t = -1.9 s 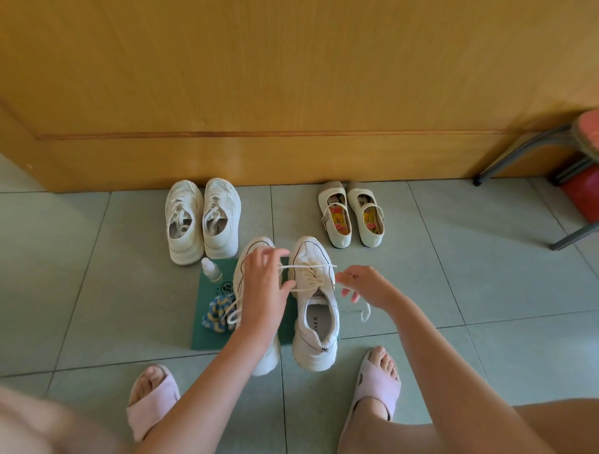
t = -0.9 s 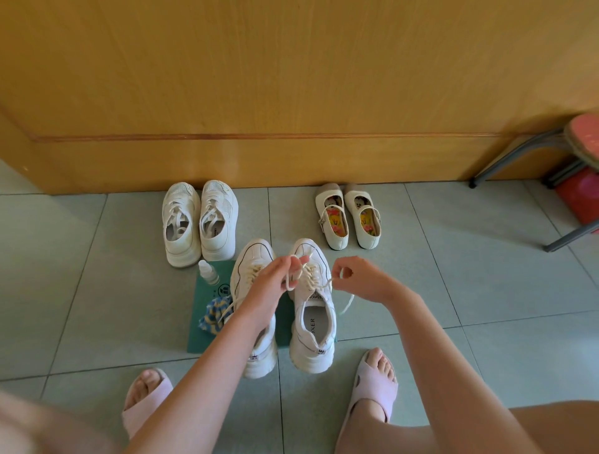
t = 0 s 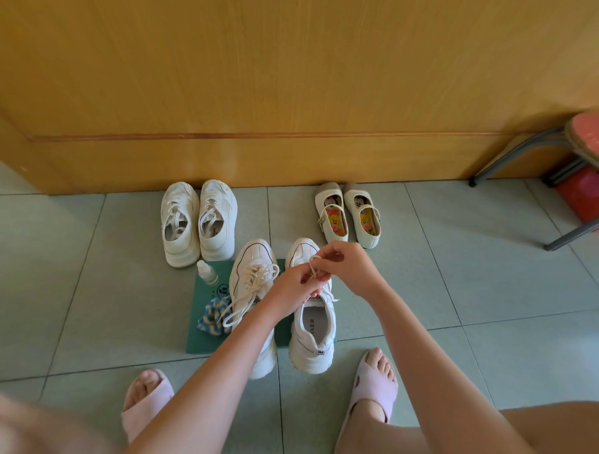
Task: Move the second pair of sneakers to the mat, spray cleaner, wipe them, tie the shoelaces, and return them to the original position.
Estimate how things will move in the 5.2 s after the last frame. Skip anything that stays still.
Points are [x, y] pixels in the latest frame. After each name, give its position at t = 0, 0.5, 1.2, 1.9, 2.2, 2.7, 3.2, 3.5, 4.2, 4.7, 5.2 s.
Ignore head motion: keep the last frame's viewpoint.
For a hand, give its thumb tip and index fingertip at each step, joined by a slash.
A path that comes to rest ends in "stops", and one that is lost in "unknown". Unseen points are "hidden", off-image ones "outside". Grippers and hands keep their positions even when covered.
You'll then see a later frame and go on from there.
left hand: [330, 272]/[325, 285] [321, 265]/[321, 285] [314, 263]/[323, 274] [318, 277]/[317, 268] [315, 272]/[314, 270] [315, 279]/[316, 270] [297, 265]/[302, 267] [279, 273]/[286, 277] [272, 280]/[278, 282] [267, 282]/[273, 285] [271, 284]/[238, 264]
right hand: [311, 260]/[313, 260] [317, 273]/[318, 269] [320, 262]/[319, 261] [322, 282]/[314, 282] [316, 282]/[314, 288] [327, 281]/[317, 272] [332, 284]/[333, 289] [342, 288]/[344, 296] [345, 281]/[345, 287] [352, 285]/[349, 292] [302, 267]/[333, 262]

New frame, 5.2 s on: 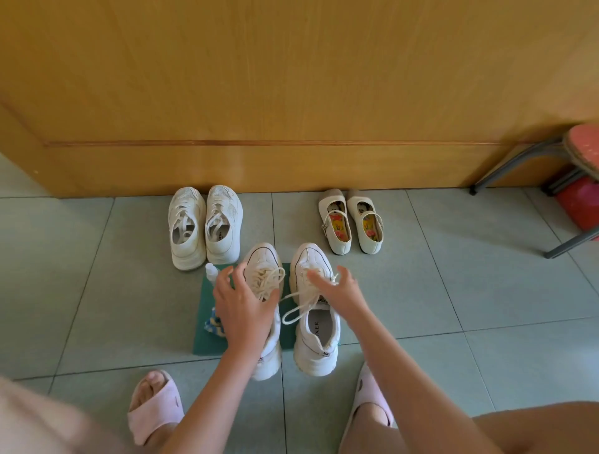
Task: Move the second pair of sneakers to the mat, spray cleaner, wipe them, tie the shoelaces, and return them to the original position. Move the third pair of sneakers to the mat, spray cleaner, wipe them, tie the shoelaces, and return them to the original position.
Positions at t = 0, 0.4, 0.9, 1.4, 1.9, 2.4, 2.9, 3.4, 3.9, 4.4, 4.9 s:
white sneaker with black piping: [262, 307] [260, 306] [262, 284] [259, 206] [265, 219] stops
white sneaker with black piping: [315, 309] [313, 308] [317, 290] [307, 207] [298, 222] stops
left hand: [278, 287]/[246, 266] [287, 303]/[241, 285] [272, 280]/[246, 258] [267, 203]/[245, 190] [272, 214]/[255, 205] [273, 213]/[259, 205] [271, 209]/[259, 201] [262, 184]/[248, 184] [195, 211]/[167, 213] [204, 222]/[174, 219] [191, 218]/[165, 215]
right hand: [309, 271]/[338, 267] [295, 304]/[336, 275] [313, 281]/[334, 270] [303, 201]/[321, 193] [295, 215]/[311, 208] [293, 213]/[311, 205] [290, 213]/[311, 204] [283, 198]/[307, 182] [206, 206]/[239, 196] [203, 225]/[238, 205] [219, 220]/[235, 204]

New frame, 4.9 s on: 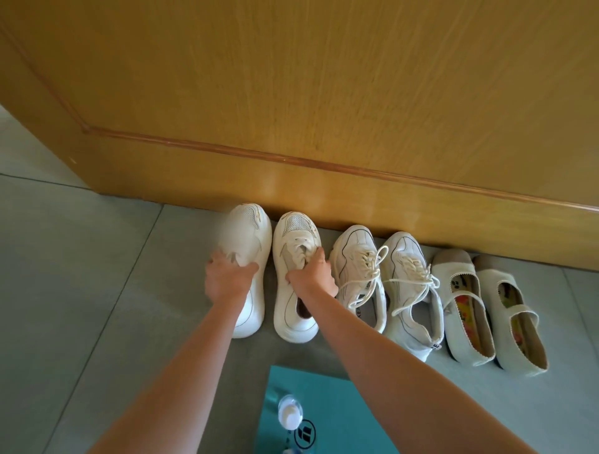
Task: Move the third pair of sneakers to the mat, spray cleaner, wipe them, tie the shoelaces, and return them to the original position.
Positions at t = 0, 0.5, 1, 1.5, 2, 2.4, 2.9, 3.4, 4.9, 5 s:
white mesh-toe sneaker: [244, 271] [249, 246] [352, 362] outside outside outside outside outside stops
white mesh-toe sneaker: [298, 277] [331, 261] [485, 400] outside outside outside outside outside stops
small clear spray bottle: [290, 413] [290, 413] [290, 413] [290, 413] [290, 413] [290, 413] [290, 413] [290, 413] [432, 361] [434, 360]
blue checkered cloth: outside outside outside outside outside outside outside outside [299, 424] [298, 422]
left hand: [255, 265]/[221, 251] [263, 241]/[233, 224] [383, 364]/[326, 326] outside/[348, 450] outside outside outside/[327, 450] outside [302, 431]/[291, 416] [302, 427]/[290, 411]
right hand: [294, 275]/[318, 251] [336, 255]/[364, 221] [523, 418]/[560, 354] outside outside outside outside outside/[442, 423] [453, 329]/[413, 322] [447, 325]/[408, 338]

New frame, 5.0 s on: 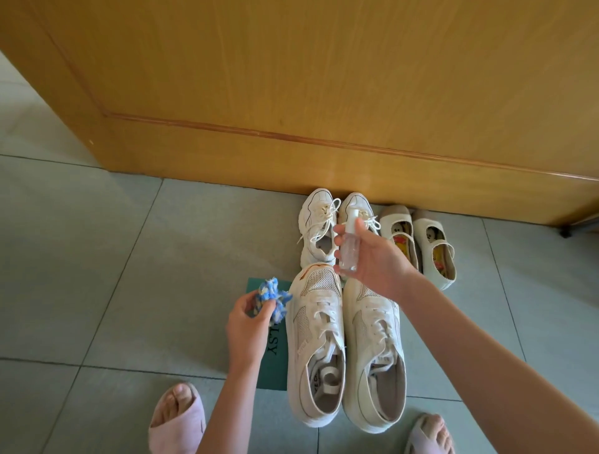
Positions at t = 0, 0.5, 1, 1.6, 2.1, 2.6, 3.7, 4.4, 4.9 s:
small clear spray bottle: [350, 243] [352, 241] [318, 251] [308, 250] [350, 239] [371, 246] [392, 252] [423, 286] [354, 244]
blue checkered cloth: [271, 301] [271, 290] [271, 275] [273, 272] [281, 269] [290, 266] [304, 261] [319, 259] [292, 253]
left hand: [273, 298]/[266, 292] [269, 290]/[262, 286] [263, 286]/[257, 282] [265, 283]/[258, 280] [269, 280]/[260, 277] [271, 277]/[259, 272] [278, 272]/[264, 266] [284, 270]/[274, 263] [260, 260]/[249, 258]
right hand: [354, 219]/[333, 228] [326, 222]/[340, 248] [300, 251]/[323, 259] [288, 253]/[306, 257] [325, 237]/[335, 248] [346, 240]/[359, 255] [364, 243]/[379, 261] [410, 274]/[413, 295] [334, 251]/[328, 240]

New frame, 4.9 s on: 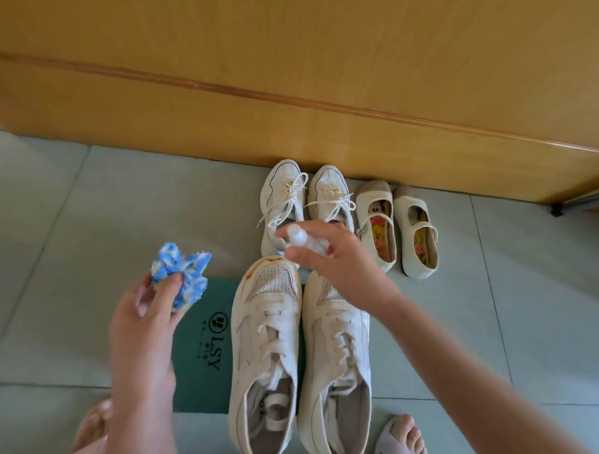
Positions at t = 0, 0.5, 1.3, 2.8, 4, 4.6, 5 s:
small clear spray bottle: [308, 242] [196, 296] stops
blue checkered cloth: [181, 274] [133, 276] [351, 265] [377, 306] [340, 261] [325, 255] [317, 269]
left hand: [176, 264]/[171, 257] [124, 277]/[124, 264] [349, 265]/[348, 253] [354, 354]/[320, 316] stops
right hand: [282, 250]/[277, 233] [188, 308]/[187, 292] [353, 260]/[347, 242] [367, 304]/[370, 296] [334, 256]/[328, 251] [320, 253]/[318, 249] [312, 274]/[307, 263]

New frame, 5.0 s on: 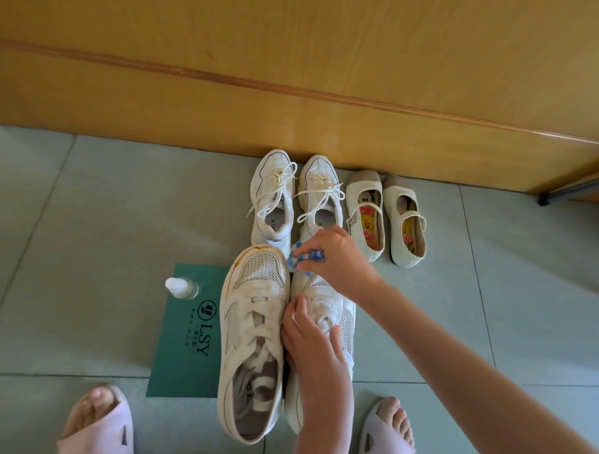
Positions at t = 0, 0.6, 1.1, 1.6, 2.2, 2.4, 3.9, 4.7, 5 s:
blue checkered cloth: [303, 256] [303, 258] [347, 256] [365, 317] [353, 259] [356, 273] [334, 246] [363, 285] [319, 242]
left hand: [339, 335]/[307, 304] [339, 333]/[307, 303] [336, 321]/[304, 295] [338, 332]/[306, 300] stops
right hand: [298, 261]/[294, 251] [294, 258]/[294, 250] [337, 249]/[340, 249] [358, 309]/[362, 307] [348, 245]/[355, 245] [354, 272]/[362, 267] [322, 243]/[323, 236] [353, 275]/[352, 268] [315, 232]/[312, 231]

